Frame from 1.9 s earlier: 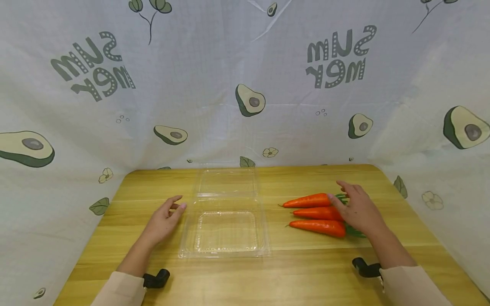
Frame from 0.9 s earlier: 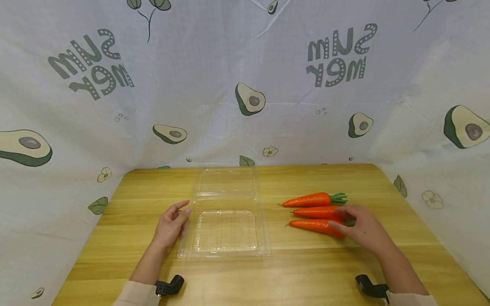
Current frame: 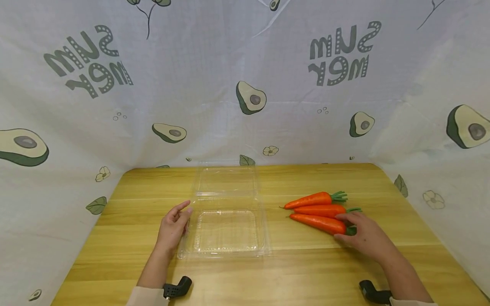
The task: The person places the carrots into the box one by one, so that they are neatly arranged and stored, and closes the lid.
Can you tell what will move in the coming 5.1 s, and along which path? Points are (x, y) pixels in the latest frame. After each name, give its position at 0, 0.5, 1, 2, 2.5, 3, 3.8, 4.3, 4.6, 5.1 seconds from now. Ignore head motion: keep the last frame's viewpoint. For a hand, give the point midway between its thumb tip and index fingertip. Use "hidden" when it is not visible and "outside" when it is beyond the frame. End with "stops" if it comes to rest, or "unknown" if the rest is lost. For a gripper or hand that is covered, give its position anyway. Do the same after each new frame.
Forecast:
orange carrot with green top: (323, 223) (320, 223) (314, 219) (288, 205) (272, 207) (256, 214) (236, 231) (232, 235) (233, 238) (234, 239)
right hand: (344, 229) (342, 231) (337, 225) (312, 211) (296, 212) (279, 218) (256, 232) (251, 237) (252, 240) (255, 240)

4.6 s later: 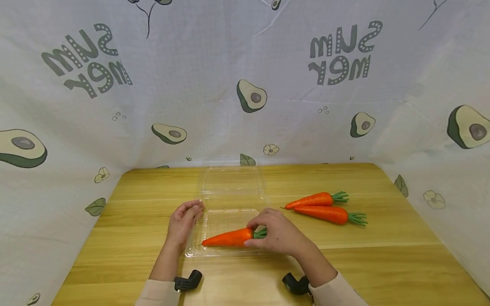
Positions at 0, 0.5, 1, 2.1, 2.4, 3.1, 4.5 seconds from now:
orange carrot with green top: (328, 214) (328, 214) (328, 214) (328, 214) (328, 212) (324, 214) (297, 203)
right hand: (254, 240) (257, 240) (263, 232) (345, 206) (349, 212) (346, 215) (321, 207)

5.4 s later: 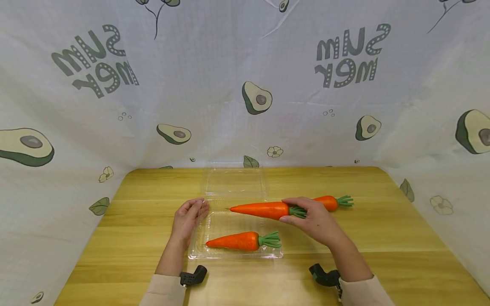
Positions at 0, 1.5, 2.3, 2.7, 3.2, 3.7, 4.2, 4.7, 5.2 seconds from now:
orange carrot with green top: (267, 210) (240, 225) stops
right hand: (291, 211) (261, 225) (261, 223) (264, 221) (270, 218) (292, 211) (333, 202) (341, 204) (340, 206)

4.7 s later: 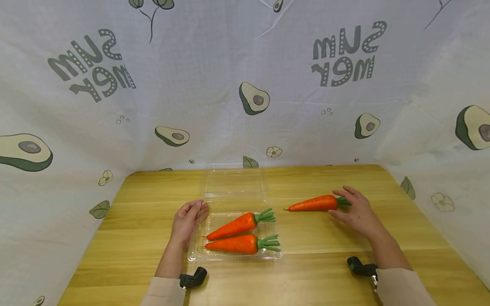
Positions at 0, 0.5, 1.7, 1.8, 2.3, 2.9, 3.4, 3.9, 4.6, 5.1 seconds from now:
orange carrot with green top: (318, 203) (319, 203) (316, 198) (314, 196) (298, 190) (272, 188) (255, 189) (245, 199) (237, 211) (236, 215)
right hand: (341, 204) (340, 205) (336, 202) (335, 201) (320, 194) (295, 191) (278, 191) (266, 199) (257, 209) (257, 210)

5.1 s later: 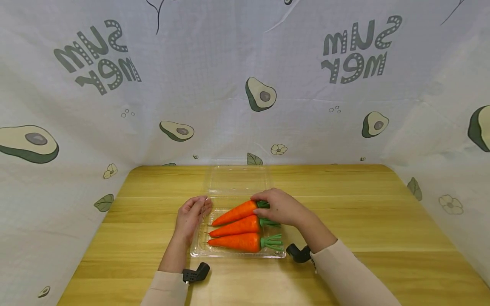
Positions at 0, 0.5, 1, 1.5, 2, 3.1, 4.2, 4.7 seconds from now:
orange carrot with green top: (241, 242) (241, 242) (241, 242) (241, 242) (241, 242) (241, 242) (252, 236) (255, 233)
orange carrot with green top: (241, 226) (241, 226) (241, 226) (241, 226) (241, 226) (241, 226) (252, 220) (255, 217)
orange carrot with green top: (240, 212) (241, 211) (242, 212) (242, 212) (242, 212) (242, 212) (251, 206) (253, 204)
clear plastic box with hinged lid: (238, 218) (238, 218) (239, 218) (239, 218) (239, 218) (240, 218) (249, 208) (251, 205)
left hand: (214, 200) (214, 200) (214, 200) (214, 199) (209, 193) (216, 184) (222, 174) (224, 174)
right hand: (261, 208) (263, 203) (280, 190) (292, 187) (288, 187) (279, 185) (288, 176) (291, 175)

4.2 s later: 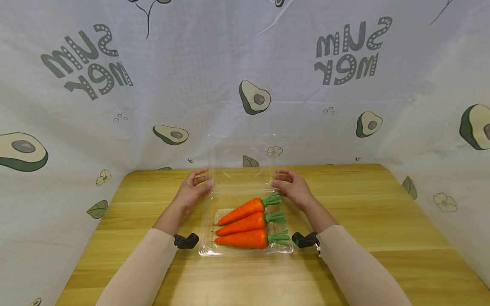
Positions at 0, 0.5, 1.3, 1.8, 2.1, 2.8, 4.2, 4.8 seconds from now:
orange carrot with green top: (248, 240) (251, 236) (251, 237) (250, 236) (251, 236) (251, 236) (253, 224) (253, 225)
orange carrot with green top: (247, 224) (250, 221) (250, 221) (249, 221) (250, 222) (250, 222) (253, 211) (252, 212)
orange carrot with green top: (247, 209) (249, 207) (249, 207) (249, 207) (249, 208) (249, 208) (251, 198) (251, 198)
left hand: (217, 177) (219, 177) (216, 183) (213, 188) (215, 194) (217, 211) (223, 207) (222, 208)
right hand: (284, 178) (287, 177) (295, 182) (296, 188) (298, 193) (298, 208) (302, 203) (302, 204)

